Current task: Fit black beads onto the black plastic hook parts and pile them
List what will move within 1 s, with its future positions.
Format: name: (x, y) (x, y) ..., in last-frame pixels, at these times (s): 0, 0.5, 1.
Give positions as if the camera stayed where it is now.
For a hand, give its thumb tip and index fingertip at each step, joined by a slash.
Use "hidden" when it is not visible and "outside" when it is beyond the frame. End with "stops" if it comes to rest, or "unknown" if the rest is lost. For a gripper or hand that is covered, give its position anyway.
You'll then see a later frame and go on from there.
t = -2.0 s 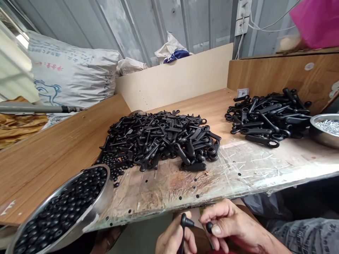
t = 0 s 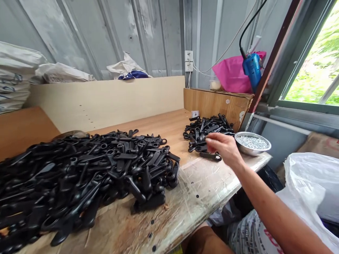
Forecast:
right hand: (204, 138)/(204, 139) (233, 123)/(233, 124) (165, 164)/(164, 158)

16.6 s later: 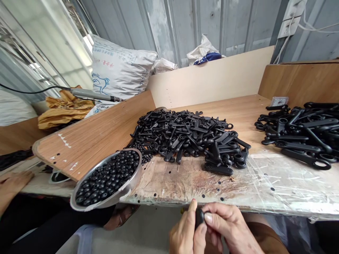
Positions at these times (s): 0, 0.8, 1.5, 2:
black plastic hook part: (199, 218) (198, 194) (328, 117) hidden
left hand: (200, 218)/(197, 196) (187, 199)/(191, 180) (184, 153)/(178, 149) (182, 154)/(179, 148)
right hand: (204, 214)/(199, 223) (203, 191)/(194, 186) (330, 110)/(331, 112) (310, 117)/(310, 116)

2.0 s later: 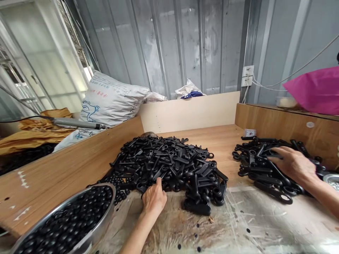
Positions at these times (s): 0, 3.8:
left hand: (163, 190)/(161, 182) outside
right hand: (269, 153)/(270, 151) outside

